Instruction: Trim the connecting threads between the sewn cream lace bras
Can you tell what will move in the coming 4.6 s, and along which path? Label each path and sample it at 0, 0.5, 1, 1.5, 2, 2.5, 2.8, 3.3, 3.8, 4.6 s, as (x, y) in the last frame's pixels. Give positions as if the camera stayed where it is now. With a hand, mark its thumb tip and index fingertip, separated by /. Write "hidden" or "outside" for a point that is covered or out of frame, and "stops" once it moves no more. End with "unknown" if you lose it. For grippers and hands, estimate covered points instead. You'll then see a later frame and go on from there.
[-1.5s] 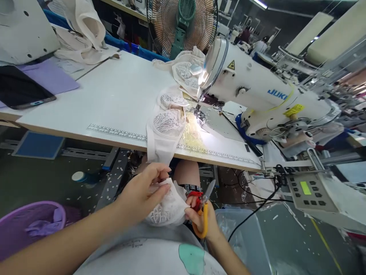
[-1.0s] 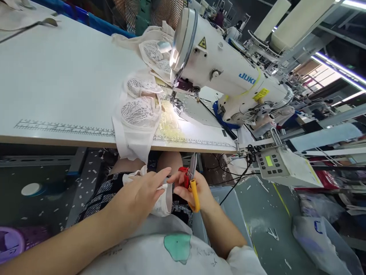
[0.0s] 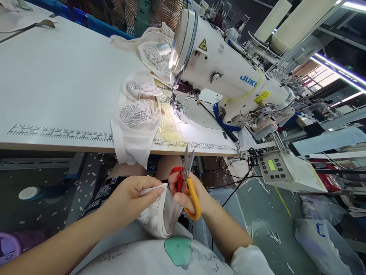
scissors with red and orange handles: (186, 180) (182, 196) (175, 197) (174, 197) (176, 190) (174, 184) (179, 184) (178, 188) (178, 191) (178, 194)
cream lace bra: (159, 212) (148, 208) (140, 211) (139, 211) (136, 208) (140, 202) (141, 204) (144, 205) (147, 207) (150, 206)
left hand: (165, 187)/(162, 201) (159, 181)/(154, 195) (160, 182)/(149, 191) (159, 182)/(147, 188) (154, 178)/(143, 188) (145, 179)/(141, 192) (143, 181)/(140, 195) (145, 185)/(142, 198) (151, 188)/(143, 202) (154, 186)/(143, 201)
right hand: (175, 203)/(176, 188) (186, 218)/(183, 206) (171, 216)/(176, 206) (170, 217)/(176, 206) (166, 201)/(178, 199) (161, 207)/(180, 187) (170, 203)/(187, 187) (168, 205)/(182, 188) (168, 211)/(179, 190) (169, 211)/(188, 197)

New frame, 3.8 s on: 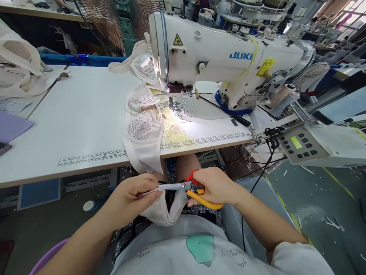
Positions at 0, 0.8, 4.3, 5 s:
scissors with red and orange handles: (192, 189) (192, 192) (192, 183) (197, 179)
cream lace bra: (162, 208) (164, 207) (145, 189) (156, 179)
right hand: (185, 209)/(193, 188) (186, 208)/(203, 193) (180, 188)/(185, 187) (182, 187)/(187, 182)

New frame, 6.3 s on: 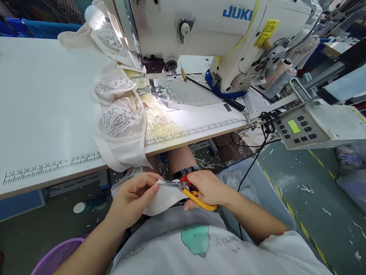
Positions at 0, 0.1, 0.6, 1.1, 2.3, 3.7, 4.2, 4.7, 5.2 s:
scissors with red and orange handles: (186, 188) (185, 188) (201, 170) (175, 180) (230, 192) (176, 139) (176, 136) (183, 124) (178, 119)
cream lace bra: (156, 196) (155, 196) (157, 193) (153, 196) (158, 196) (88, 129) (90, 127) (87, 124) (93, 119)
left hand: (158, 185)/(159, 194) (158, 185)/(158, 193) (156, 184)/(161, 191) (159, 189)/(167, 190) (139, 194)/(138, 197) (103, 156)/(115, 153) (102, 155)/(120, 149) (95, 155)/(119, 148) (99, 154)/(120, 144)
right hand: (179, 215)/(192, 190) (178, 213)/(192, 190) (190, 190)/(191, 175) (165, 195)/(172, 182) (211, 193)/(215, 192) (183, 135)/(178, 136) (184, 132)/(177, 134) (180, 129)/(181, 129) (181, 126)/(185, 122)

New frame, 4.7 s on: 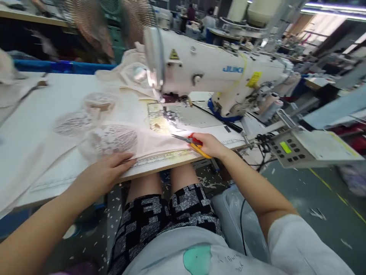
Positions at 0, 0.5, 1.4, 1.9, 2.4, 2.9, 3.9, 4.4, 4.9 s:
scissors with red and orange handles: (192, 142) (188, 138) (152, 180) (144, 182) (141, 184) (144, 186) (140, 186) (132, 246) (199, 187)
cream lace bra: (117, 141) (122, 137) (115, 145) (114, 144) (114, 143) (115, 147) (114, 153) outside (158, 222)
left hand: (118, 167)/(136, 162) (119, 167)/(136, 159) (120, 170)/(135, 165) (118, 172)/(136, 166) (119, 172)/(136, 166) (92, 174)/(103, 172) (68, 189)/(85, 186) unknown
right hand: (189, 147)/(191, 147) (190, 144)/(194, 141) (157, 175)/(158, 174) (147, 180)/(147, 176) (146, 182)/(146, 175) (146, 186)/(148, 179) (147, 176)/(145, 182) outside/(122, 269) (202, 191)/(203, 190)

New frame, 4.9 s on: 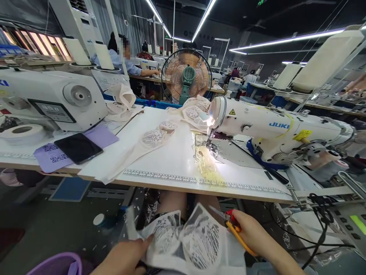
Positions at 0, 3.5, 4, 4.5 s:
scissors with red and orange handles: (232, 223) hidden (209, 215) (205, 211)
cream lace bra: (153, 137) hidden (195, 254) (195, 247)

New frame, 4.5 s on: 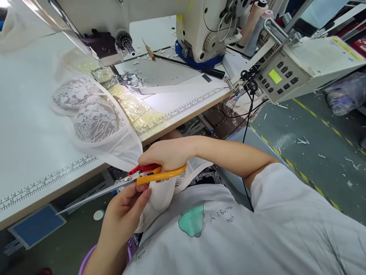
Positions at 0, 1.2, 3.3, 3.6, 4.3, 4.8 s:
scissors with red and orange handles: (136, 177) (164, 162) hidden hidden (178, 185) (191, 190)
cream lace bra: (159, 197) (158, 199) hidden hidden (150, 190) (148, 190)
right hand: (155, 178)/(157, 171) (163, 192)/(168, 169) unknown

